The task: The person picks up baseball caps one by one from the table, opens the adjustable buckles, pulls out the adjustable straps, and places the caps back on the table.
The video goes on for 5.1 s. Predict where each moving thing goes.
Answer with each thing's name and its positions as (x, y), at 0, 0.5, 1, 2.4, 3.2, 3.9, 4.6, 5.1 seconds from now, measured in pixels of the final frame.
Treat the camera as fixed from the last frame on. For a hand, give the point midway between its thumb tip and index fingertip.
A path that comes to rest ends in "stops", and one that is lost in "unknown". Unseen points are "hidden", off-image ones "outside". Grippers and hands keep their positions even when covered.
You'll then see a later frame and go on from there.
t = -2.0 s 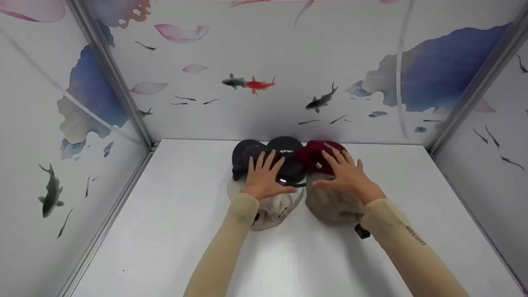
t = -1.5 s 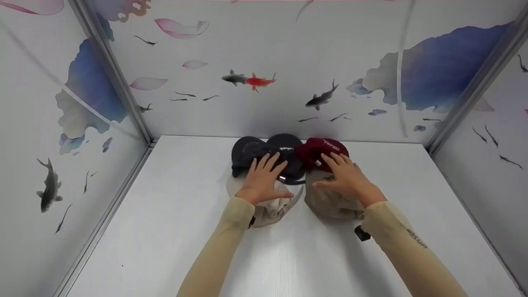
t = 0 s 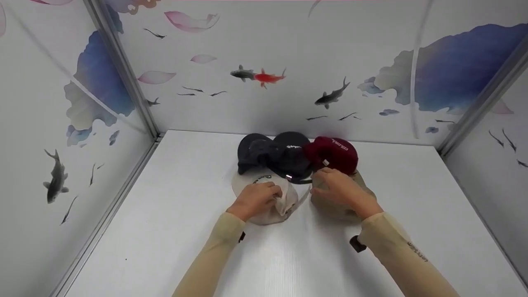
cream baseball cap: (266, 197) (274, 196) (274, 196) (285, 190) (281, 184) stops
left hand: (281, 199) (279, 183) (280, 175) (279, 181) (298, 198) (294, 199) (287, 199) (287, 203)
right hand: (315, 186) (305, 194) (300, 201) (309, 201) (309, 196) (306, 198) (295, 199) (296, 199)

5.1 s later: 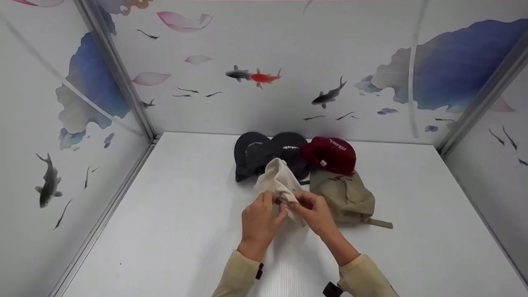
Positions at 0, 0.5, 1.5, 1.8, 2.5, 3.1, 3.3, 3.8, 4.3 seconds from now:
left hand: (282, 205) (283, 206) (285, 204) (284, 203) (288, 203) (290, 205) (294, 205) stops
right hand: (291, 201) (294, 203) (298, 206) (300, 206) (301, 203) (300, 205) (302, 203) stops

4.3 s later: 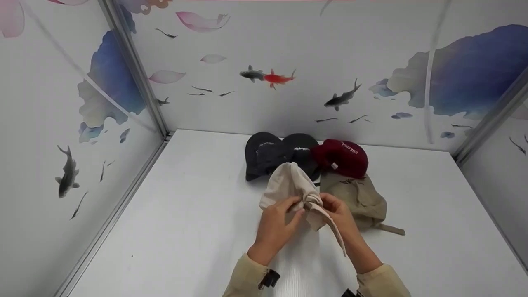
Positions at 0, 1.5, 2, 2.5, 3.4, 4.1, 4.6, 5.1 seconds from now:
left hand: (306, 203) (309, 204) (303, 204) (290, 200) (304, 205) (292, 205) (307, 208) (308, 211)

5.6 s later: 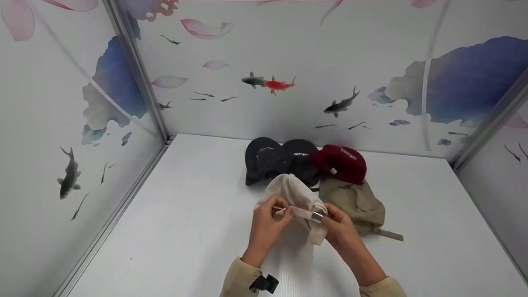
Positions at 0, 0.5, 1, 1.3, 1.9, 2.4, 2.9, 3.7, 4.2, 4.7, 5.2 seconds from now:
cream baseball cap: (292, 199) (293, 198) (293, 196) (293, 198) (294, 201) (294, 208) (296, 212) (285, 225) (269, 229) (240, 213) (222, 190)
left hand: (294, 210) (302, 209) (308, 212) (294, 207) (292, 206) (295, 184) (297, 185) (284, 205) (263, 218) (231, 213) (212, 189)
right hand: (320, 213) (319, 212) (319, 211) (318, 215) (319, 214) (320, 214) (320, 217) (322, 217) (329, 220) (340, 220) (353, 218)

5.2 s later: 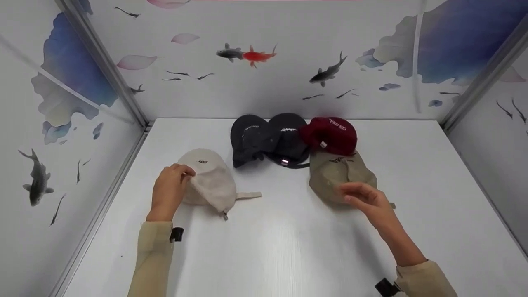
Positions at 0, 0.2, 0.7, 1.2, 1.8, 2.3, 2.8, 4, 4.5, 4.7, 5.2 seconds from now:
cream baseball cap: (207, 179) (206, 172) (208, 158) (210, 150) (212, 140) stops
khaki baseball cap: (342, 177) (342, 177) (342, 177) (342, 177) (342, 177) (342, 177) (340, 177) (333, 183) (329, 188) (326, 191) (321, 194)
left hand: (197, 177) (196, 169) (199, 159) (200, 146) (209, 152) (212, 156) (229, 164) (252, 177) (267, 179) (272, 180) (290, 187)
right hand: (345, 194) (351, 193) (355, 192) (357, 186) (360, 184) (358, 184) (357, 186) (348, 182) (344, 182) (340, 183) (334, 184)

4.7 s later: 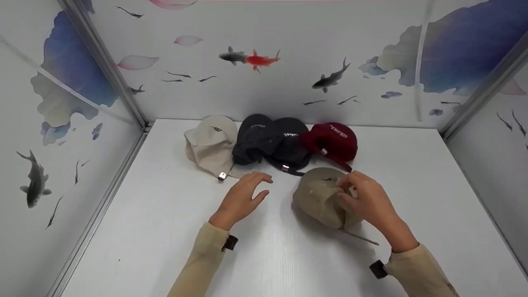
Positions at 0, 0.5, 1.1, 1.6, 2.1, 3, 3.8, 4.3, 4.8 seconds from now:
khaki baseball cap: (327, 199) (322, 202) (319, 205) (322, 210) (321, 214) (308, 197) (299, 194) (300, 195) (303, 197)
left hand: (274, 187) (291, 195) (311, 204) (315, 207) (314, 202) (294, 185) (285, 175) (299, 191) (298, 195)
right hand: (342, 192) (335, 193) (332, 196) (328, 195) (327, 194) (316, 207) (314, 201) (318, 200) (320, 197)

